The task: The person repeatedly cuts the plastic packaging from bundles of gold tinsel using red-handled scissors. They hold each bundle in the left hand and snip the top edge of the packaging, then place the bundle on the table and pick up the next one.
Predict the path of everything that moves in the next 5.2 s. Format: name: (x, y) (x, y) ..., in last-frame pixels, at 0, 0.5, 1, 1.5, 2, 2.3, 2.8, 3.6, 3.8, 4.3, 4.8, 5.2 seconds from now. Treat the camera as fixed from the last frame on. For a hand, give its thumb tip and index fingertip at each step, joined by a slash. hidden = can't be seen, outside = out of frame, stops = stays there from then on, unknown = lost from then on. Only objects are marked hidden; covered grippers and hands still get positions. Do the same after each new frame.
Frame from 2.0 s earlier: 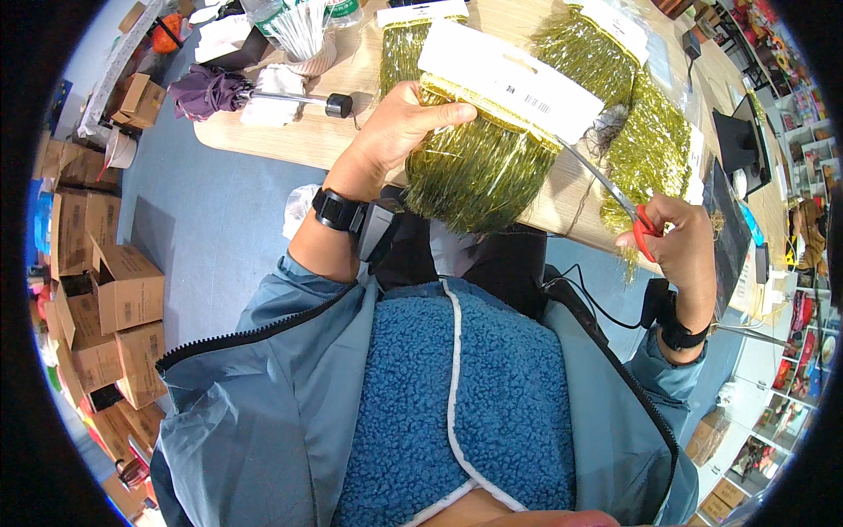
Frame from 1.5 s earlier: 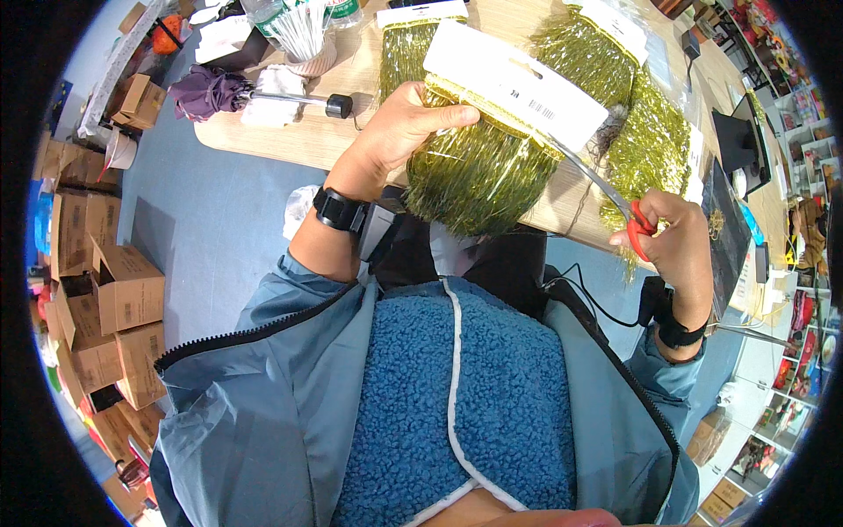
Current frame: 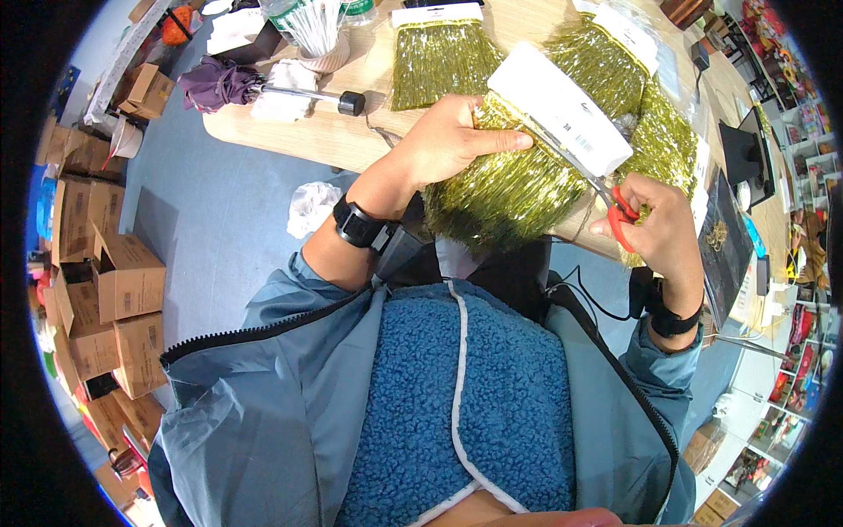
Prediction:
gold tinsel bundle with white header card: (524, 158) (521, 155) (520, 148) (522, 151) (523, 152) (523, 150) (522, 149) (524, 152) (524, 151) (522, 145) (565, 119) (613, 95)
red-handled scissors: (597, 184) (599, 183) (605, 181) (603, 184) (605, 185) (611, 186) (606, 188) (603, 190) (603, 189) (629, 194) (675, 143) (729, 154)
left hand: (526, 144)/(527, 127) (523, 141)/(523, 124) (522, 135)/(521, 118) (525, 136)/(525, 124) (523, 135)/(525, 124) (521, 133)/(524, 120) (521, 134)/(524, 120) (524, 141)/(525, 126) (522, 142)/(524, 127) (517, 133)/(520, 116) (535, 123)/(537, 105) (447, 129)/(447, 98)
right hand: (602, 227)/(640, 214) (604, 222)/(641, 215) (610, 222)/(643, 216) (606, 225)/(640, 216) (605, 227)/(641, 220) (607, 226)/(638, 215) (606, 230)/(636, 221) (600, 230)/(633, 222) (601, 229)/(635, 223) (612, 214)/(634, 202) (608, 136)/(635, 113) (670, 125)/(693, 104)

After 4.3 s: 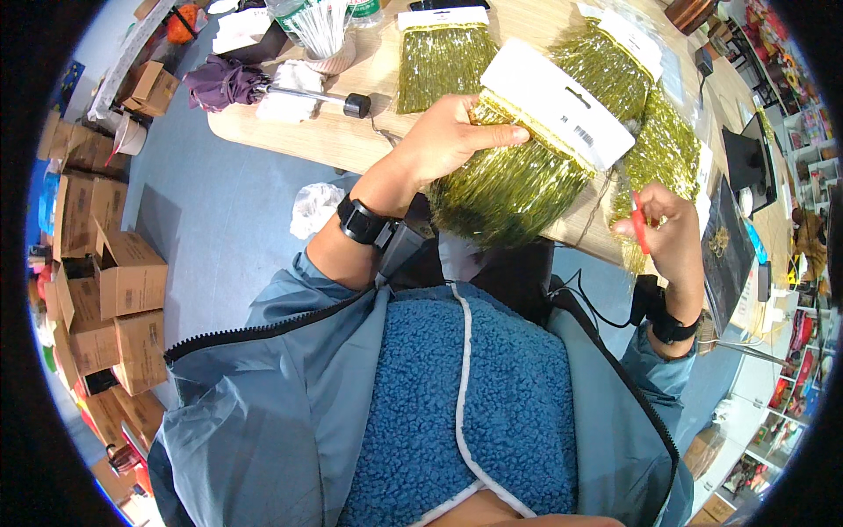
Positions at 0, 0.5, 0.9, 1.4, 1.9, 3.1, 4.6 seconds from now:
gold tinsel bundle with white header card: (527, 150) (569, 124) (618, 101) (583, 108) (606, 98) (732, 138) (719, 133)
red-handled scissors: (632, 200) (678, 150) (732, 161) (710, 145) (712, 152) (798, 244) (796, 230)
thin brown string: hidden hidden (501, 183) hidden hidden (497, 149) (529, 187)
left hand: (522, 138)/(525, 121) (540, 128)/(542, 110) (452, 133)/(453, 102) (560, 117)/(562, 83) (568, 132)/(583, 104) (498, 134)/(494, 133) (531, 178)/(527, 174)
right hand: (615, 220)/(637, 208) (612, 142)/(639, 119) (674, 131)/(697, 110) (636, 119)/(669, 101) (651, 113)/(680, 102) (782, 188)/(782, 180) (783, 180)/(783, 170)

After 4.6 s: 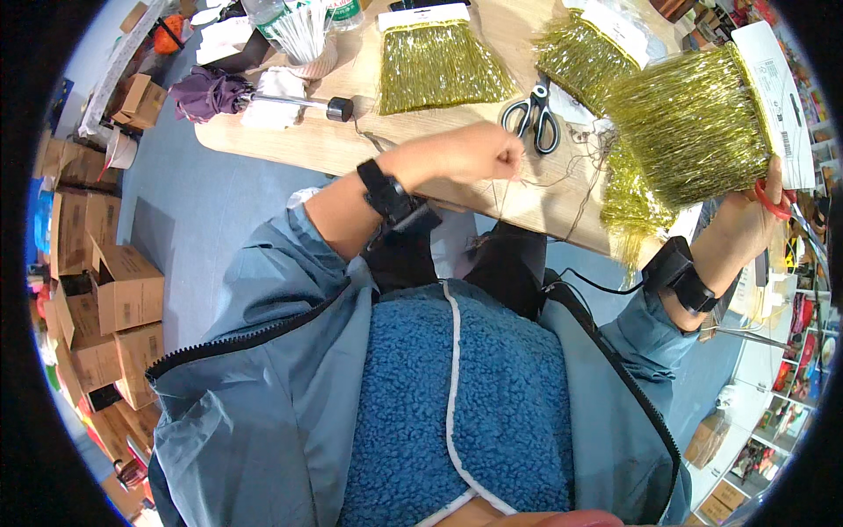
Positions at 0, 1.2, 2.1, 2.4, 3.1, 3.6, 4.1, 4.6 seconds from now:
gold tinsel bundle with white header card: (709, 119) (653, 114) (558, 51) (548, 27) (577, 46) (583, 47) (575, 45) (573, 35)
red-handled scissors: (793, 213) (759, 178) (658, 179) (641, 165) (637, 152) (622, 147) (627, 158) (656, 129)
thin brown string: (516, 182) (542, 194) stops
left hand: (519, 173)/(514, 169) (668, 100)/(675, 75) outside outside outside outside outside outside
right hand: (777, 163)/(776, 153) (715, 129)/(730, 120) (640, 187)/(652, 180) (647, 206)/(669, 181) (651, 182)/(676, 177) (637, 183)/(658, 171) (636, 189)/(665, 181) (641, 133)/(660, 164)

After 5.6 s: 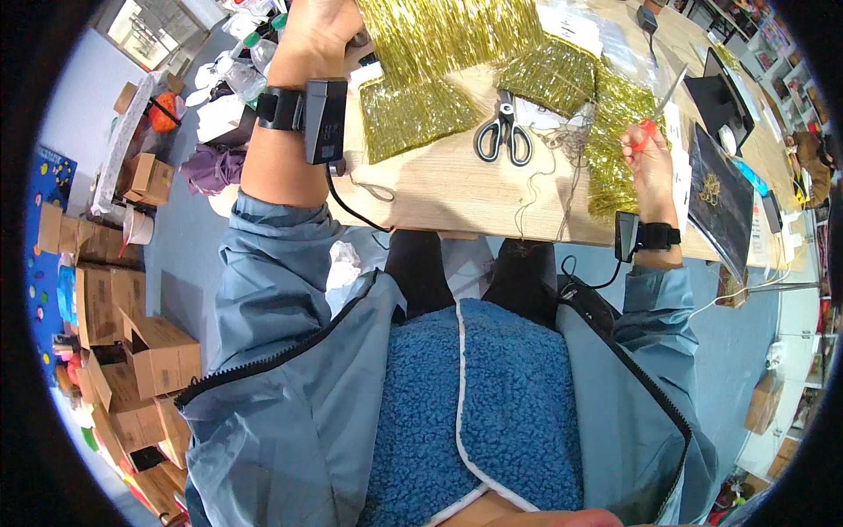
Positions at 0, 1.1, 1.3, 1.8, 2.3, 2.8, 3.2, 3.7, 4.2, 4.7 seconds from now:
gold tinsel bundle with white header card: (450, 26) (456, 31) (454, 30) (462, 39) (466, 43) (468, 49) (479, 51) (487, 50) (503, 55) (504, 56)
red-handled scissors: (657, 112) (568, 75) (571, 80) (585, 105) (586, 106) (603, 111) (582, 105) (577, 116) (549, 114) (565, 120)
right hand: (634, 124)/(632, 125) (573, 97)/(590, 81) (581, 100)/(599, 86) (602, 136)/(620, 114) (603, 137)/(622, 120) (613, 141)/(632, 126) (595, 131)/(614, 114) (597, 151)/(612, 121) (569, 136)/(587, 120) (583, 142)/(603, 126)

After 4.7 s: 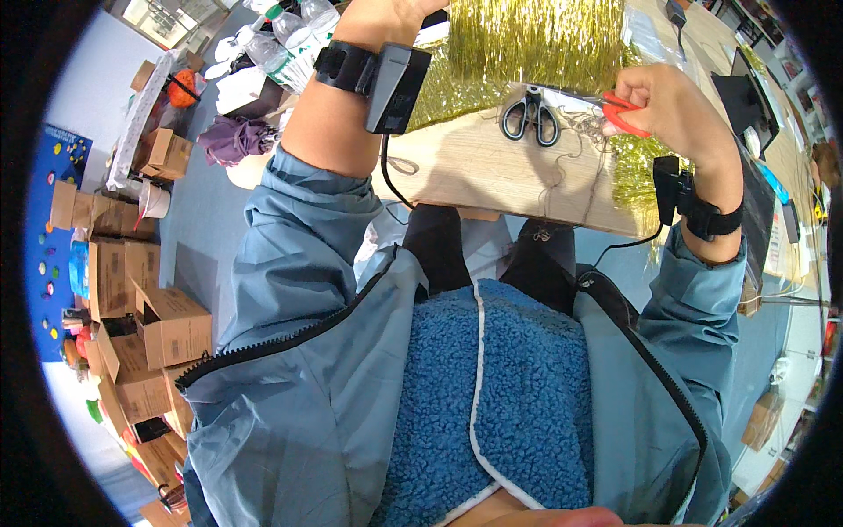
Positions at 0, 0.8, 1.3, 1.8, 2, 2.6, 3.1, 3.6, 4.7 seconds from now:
gold tinsel bundle with white header card: (535, 32) (521, 29) (502, 9) (483, 14) outside (510, 28) (515, 29) (516, 32) (541, 54)
red-handled scissors: (594, 101) (590, 89) (601, 95) (631, 129) (617, 142) (604, 128) (589, 116) (594, 122) (602, 145)
left hand: outside outside outside outside outside outside outside outside (537, 40)/(539, 21)
right hand: (611, 125)/(633, 111) (608, 108)/(628, 96) (625, 116)/(637, 110) (638, 149)/(658, 143) (631, 163)/(650, 152) (625, 155)/(650, 140) (609, 138)/(638, 132) (611, 141)/(637, 134) (607, 97)/(621, 60)

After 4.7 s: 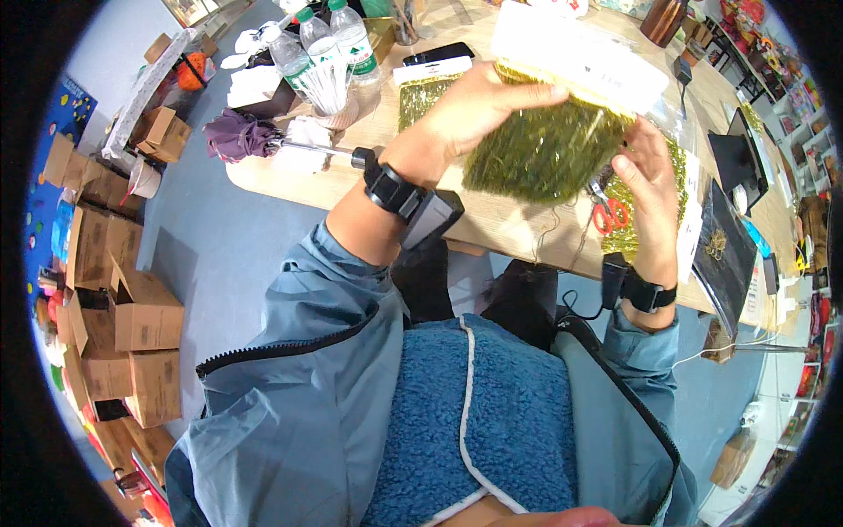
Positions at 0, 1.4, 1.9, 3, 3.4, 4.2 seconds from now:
gold tinsel bundle with white header card: (558, 108) (578, 149) (530, 168) (486, 139) (488, 137) (500, 141)
red-handled scissors: (601, 199) hidden hidden (600, 197) (624, 232) (591, 218)
left hand: (559, 96)/(562, 76) (529, 117)/(501, 75) (522, 146)/(528, 132) (462, 113)/(471, 109) (466, 112)/(475, 105) (502, 140)/(498, 118)
right hand: (613, 156)/(630, 121) (623, 149)/(617, 136) (578, 172)/(573, 150) (607, 220)/(619, 223) (621, 238)/(628, 254) (599, 257)/(615, 247)

